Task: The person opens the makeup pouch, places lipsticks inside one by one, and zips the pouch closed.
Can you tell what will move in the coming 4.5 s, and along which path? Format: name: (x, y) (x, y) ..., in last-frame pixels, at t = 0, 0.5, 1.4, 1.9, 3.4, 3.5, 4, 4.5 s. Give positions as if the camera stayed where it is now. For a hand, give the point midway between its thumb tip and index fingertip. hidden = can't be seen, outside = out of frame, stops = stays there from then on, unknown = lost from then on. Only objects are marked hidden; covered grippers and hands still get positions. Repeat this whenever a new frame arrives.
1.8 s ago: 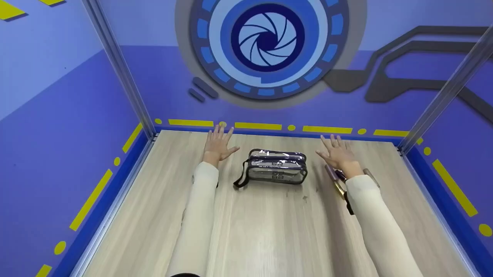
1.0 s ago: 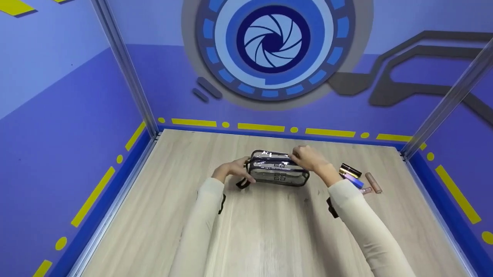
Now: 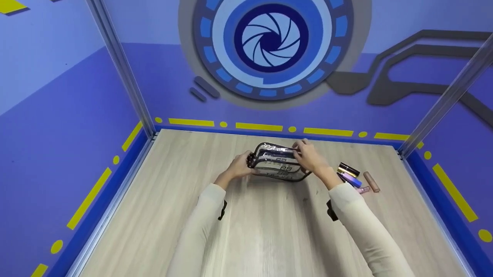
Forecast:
clear makeup pouch with black trim: (280, 162) (289, 163) (290, 165) (295, 163) (282, 166) (282, 165) (279, 166) (277, 166)
left hand: (260, 168) (268, 163) (270, 165) (273, 168) (262, 169) (261, 169) (259, 169) (256, 169)
right hand: (295, 152) (270, 154) (272, 159) (273, 158) (267, 166) (268, 165) (288, 161) (303, 159)

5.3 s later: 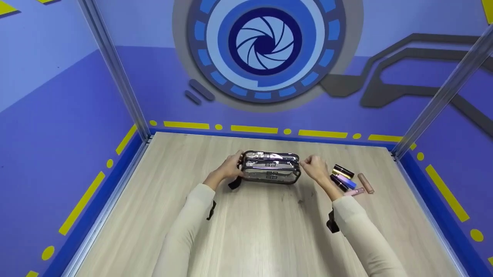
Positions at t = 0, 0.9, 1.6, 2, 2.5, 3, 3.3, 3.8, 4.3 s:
rose-gold lipstick: (365, 183) (365, 183) (365, 183) (365, 183) (363, 178) (364, 177) (359, 166) (319, 151) (287, 161)
left hand: (249, 168) (261, 158) stops
right hand: (305, 166) (304, 177) (334, 169) (365, 178) (366, 182) (369, 182) (364, 173) (327, 157) (294, 164)

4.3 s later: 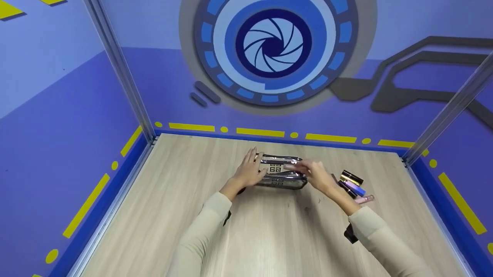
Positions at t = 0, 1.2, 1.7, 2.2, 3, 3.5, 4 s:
black lipstick: (353, 177) (353, 177) (351, 175) (350, 175) (344, 157) (308, 154) (286, 170)
right hand: (301, 170) (353, 172) (359, 179) (357, 179) (351, 163) (316, 157) (296, 171)

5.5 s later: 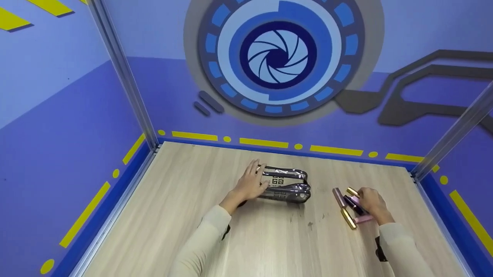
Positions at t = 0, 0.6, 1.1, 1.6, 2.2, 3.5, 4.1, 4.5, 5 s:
slim gold lipstick: (354, 193) (356, 193) (341, 179) (292, 181) hidden hidden hidden hidden hidden
pink-and-blue gradient lipstick: (356, 199) (356, 199) (356, 199) (356, 199) (356, 199) (358, 197) (331, 174) (295, 178) (285, 188)
right hand: (362, 198) (362, 198) (348, 184) (299, 182) (315, 182) (367, 203) (339, 179) (302, 181) (292, 185)

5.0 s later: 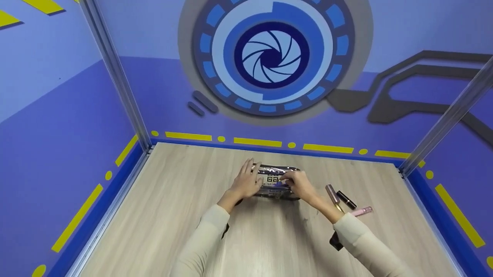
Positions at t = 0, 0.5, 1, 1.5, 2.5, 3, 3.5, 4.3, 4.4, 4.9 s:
pink-and-blue gradient lipstick: (280, 185) (270, 192) (270, 192) (270, 192) (270, 192) (270, 192) hidden hidden hidden hidden
pink lipstick: (362, 211) (362, 211) (359, 214) (360, 212) (296, 174) (290, 184) hidden hidden hidden hidden
right hand: (287, 182) (344, 192) (364, 214) (364, 215) (304, 175) (288, 182) (321, 195) (348, 222) (348, 222) (342, 217)

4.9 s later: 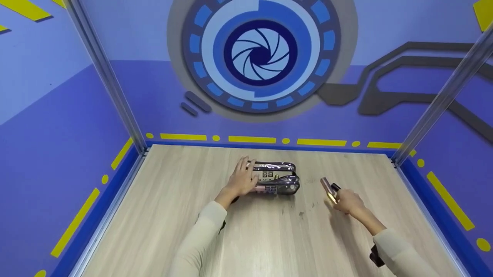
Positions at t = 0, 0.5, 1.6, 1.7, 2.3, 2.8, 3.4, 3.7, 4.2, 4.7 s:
shiny gold bullet lipstick: (334, 199) (306, 177) hidden hidden hidden hidden hidden hidden hidden hidden
black lipstick with gold band: (337, 189) (337, 189) (337, 189) (338, 189) (340, 190) (342, 191) (317, 169) (294, 172) (278, 176) hidden
right hand: (337, 208) (312, 182) (310, 173) (318, 175) (347, 196) (350, 198) (325, 176) (302, 174) (288, 177) (306, 172)

